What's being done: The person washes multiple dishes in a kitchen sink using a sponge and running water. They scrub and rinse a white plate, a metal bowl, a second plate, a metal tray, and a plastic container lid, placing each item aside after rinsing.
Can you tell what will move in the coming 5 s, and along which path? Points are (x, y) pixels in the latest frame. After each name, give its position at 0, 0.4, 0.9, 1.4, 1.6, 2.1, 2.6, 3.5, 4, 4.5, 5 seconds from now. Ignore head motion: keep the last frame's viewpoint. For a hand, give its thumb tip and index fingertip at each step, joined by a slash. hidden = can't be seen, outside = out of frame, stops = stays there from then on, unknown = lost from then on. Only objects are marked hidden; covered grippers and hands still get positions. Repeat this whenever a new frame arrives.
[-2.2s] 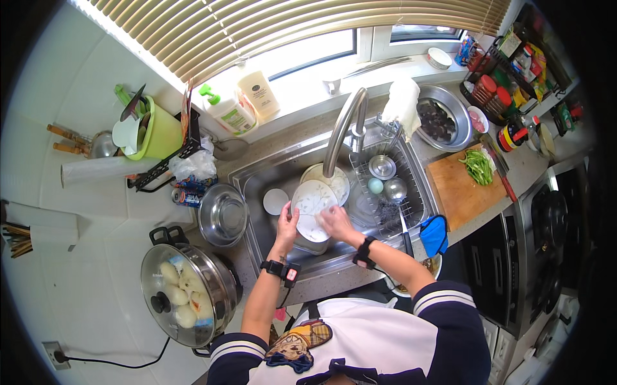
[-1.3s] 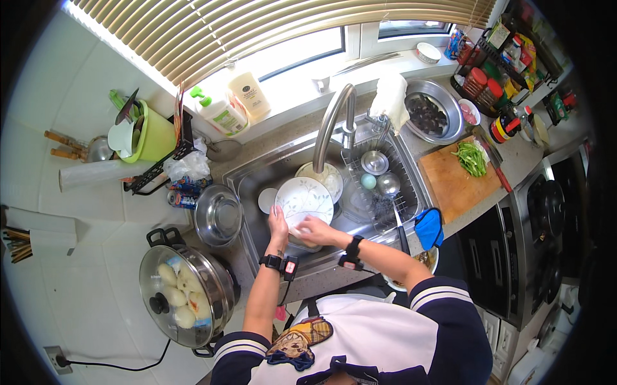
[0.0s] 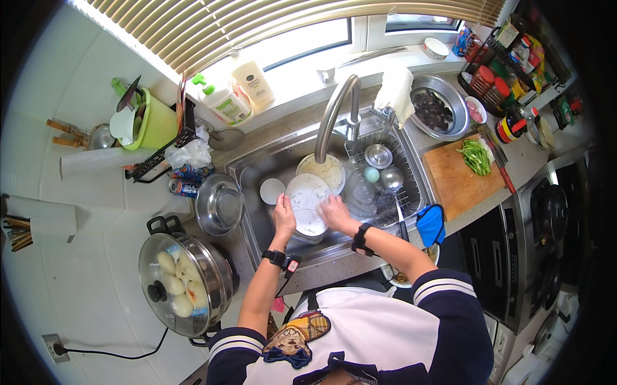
white plate with leaf pattern: (308, 204) (304, 202) (312, 210) (309, 207) (307, 199) (303, 186) (312, 205) (310, 186) (309, 186) (316, 196) (309, 186)
white dish sponge: (321, 209) (297, 227) (296, 174) (304, 181) (323, 170) (322, 205) (308, 178) (339, 188) (331, 210) (348, 197) (304, 189)
left hand: (285, 196)/(283, 194) (277, 194)/(276, 196) (295, 198)/(295, 193) (299, 190)/(299, 187) (287, 183)/(287, 182) (287, 197)/(282, 195) (303, 186)/(302, 187) (286, 194)/(289, 197) (305, 203)/(292, 202) (307, 212)/(307, 207) (310, 197)/(302, 192)
right hand: (317, 213)/(317, 206) (305, 233)/(300, 231) (300, 192)/(298, 172) (304, 189)/(304, 178) (313, 178)/(318, 170) (316, 193)/(317, 194) (308, 184)/(309, 174) (332, 186)/(332, 184) (325, 200)/(327, 199) (339, 197)/(343, 198) (307, 199)/(309, 178)

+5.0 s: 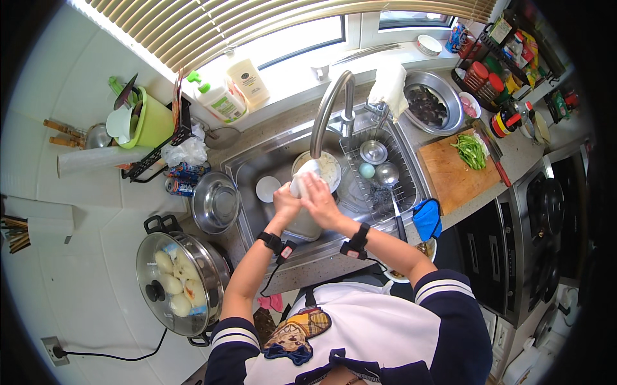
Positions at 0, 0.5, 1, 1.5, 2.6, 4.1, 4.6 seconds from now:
white dish sponge: (300, 186) (292, 187) (309, 174) (324, 163) (314, 208) hidden (310, 162)
left hand: (306, 193)/(298, 189) (307, 197)/(298, 192) (313, 203)/(302, 196) (309, 204)/(301, 191) (305, 200)/(295, 193) (307, 207)/(297, 200) (312, 211)/(305, 201)
right hand: (303, 195)/(304, 175) (296, 188)/(293, 173) (329, 178)/(308, 179) (320, 159)/(318, 160) (318, 181)/(300, 182) (319, 174)/(305, 176) (316, 170)/(312, 165)

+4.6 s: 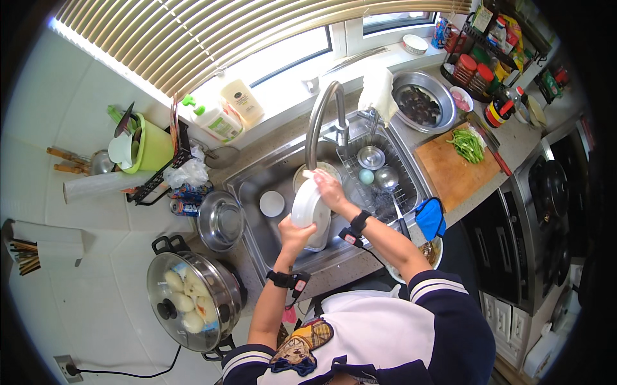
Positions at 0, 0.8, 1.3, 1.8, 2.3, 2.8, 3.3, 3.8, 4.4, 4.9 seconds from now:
white plate with leaf pattern: (308, 205) (293, 197) (292, 198) (306, 216) (302, 211) (293, 208) (309, 217) (312, 203) (289, 190) (234, 210)
white dish sponge: (309, 174) (303, 192) (297, 192) (301, 219) (299, 202) (318, 190) (342, 218) hidden hidden hidden
stainless steel bowl: (221, 220) (221, 220) (221, 220) (221, 220) (221, 220) (221, 220) (221, 220) (221, 220) (229, 220) (247, 233)
left hand: (314, 222)/(307, 213) (297, 211)/(290, 204) (294, 209)/(288, 200) (293, 216)/(293, 209) (300, 223)/(292, 207) (277, 215)/(276, 207) (317, 231)/(316, 225) (301, 228)/(290, 226) (253, 234)/(256, 236) (278, 262)/(283, 260)
right hand: (315, 181)/(311, 176) (307, 207)/(304, 193) (303, 205)/(298, 192) (309, 231)/(297, 224) (309, 212)/(300, 199) (314, 198)/(314, 184) (335, 202)/(331, 208) (334, 206)/(330, 195) (312, 190)/(307, 180) (268, 203)/(261, 199)

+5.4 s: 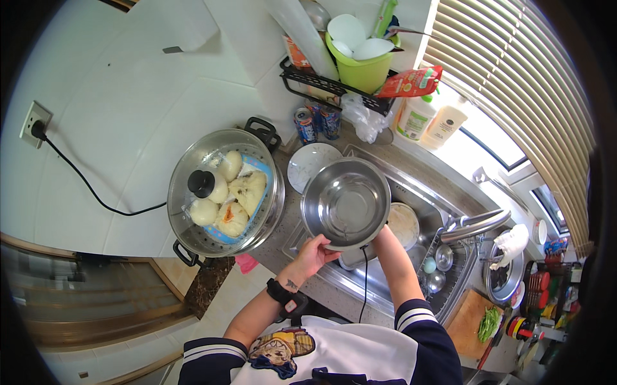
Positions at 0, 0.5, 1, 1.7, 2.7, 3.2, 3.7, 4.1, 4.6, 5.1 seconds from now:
white dish sponge: hidden (398, 222) (392, 237) (377, 242) (381, 244) (366, 238) (394, 231) (400, 220) hidden hidden
stainless steel bowl: (346, 204) (379, 224) (391, 233) (391, 224) (397, 226) (397, 225) (384, 257) (377, 251) (403, 212) (389, 239)
left hand: (326, 239)/(334, 241) (349, 241)/(352, 229) (355, 236)/(358, 239) (355, 228)/(361, 209) (365, 220)/(368, 204) (365, 224)/(367, 200) (359, 232)/(368, 222) (358, 223)/(369, 212) (369, 214)/(366, 211) (359, 223)/(358, 218)
right hand: (355, 192)/(351, 182) (392, 236)/(404, 222) (383, 246)/(386, 234) (370, 244)/(371, 236) (379, 252)/(381, 241) (365, 251)/(370, 240) (393, 247)/(393, 234) (394, 236)/(400, 219) (392, 232)/(392, 235) (403, 245)/(406, 248)

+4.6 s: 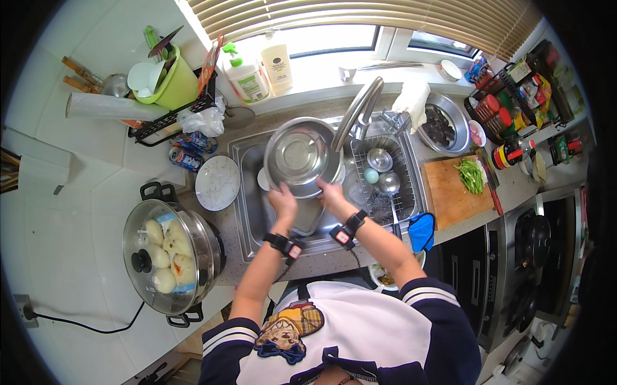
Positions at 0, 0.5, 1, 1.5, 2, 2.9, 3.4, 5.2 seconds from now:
white dish sponge: hidden hidden hidden (310, 187) (337, 170) (307, 206) (321, 178) (349, 204)
stainless steel bowl: (302, 157) (311, 186) (311, 177) (310, 189) (312, 186) (299, 195) (299, 189) (384, 173)
left hand: (281, 181)/(279, 181) (283, 194)/(281, 191) (308, 210)/(304, 198) (301, 173)/(304, 185) (288, 169)/(295, 185) (286, 171)/(297, 182) (274, 170)/(282, 182) (334, 181)/(322, 172)
right hand: (316, 178)/(321, 180) (336, 179)/(342, 180) (333, 190)/(335, 193) (308, 204)/(304, 187) (337, 165)/(328, 169) (317, 217)/(305, 207) (319, 192)/(315, 177) (344, 208)/(343, 209)

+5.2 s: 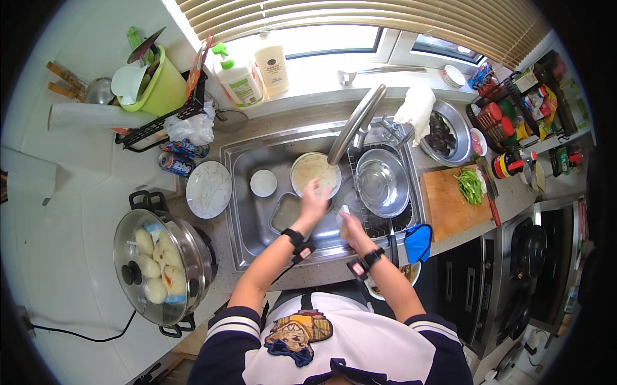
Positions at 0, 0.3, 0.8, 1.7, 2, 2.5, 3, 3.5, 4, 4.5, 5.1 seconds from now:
white dish sponge: (344, 212) (340, 193) (336, 199) (304, 193) (317, 181) (299, 206) (291, 207) (309, 214) (315, 205) (298, 206) (295, 212)
white plate with branch pattern: (315, 174) (315, 174) (316, 174) (319, 178) (316, 185) (316, 191) (308, 187) (303, 193) (301, 188) (301, 183) (299, 188)
left hand: (330, 189)/(318, 179) (296, 199)/(298, 200) (305, 198)/(301, 195) (298, 186)/(295, 183) (293, 187)/(292, 183) (287, 188)/(287, 180) (278, 188)/(278, 183) (277, 183)/(276, 178) (275, 194)/(275, 183) (274, 191)/(274, 180) (270, 190)/(273, 183)
right hand: (339, 216)/(338, 216) (331, 195)/(341, 197) (331, 198)/(339, 200) (302, 194)/(303, 187) (311, 191)/(312, 186) (303, 212)/(302, 207) (291, 213)/(289, 209) (311, 223)/(304, 212) (311, 211)/(305, 202) (302, 219)/(295, 205) (297, 220)/(292, 210)

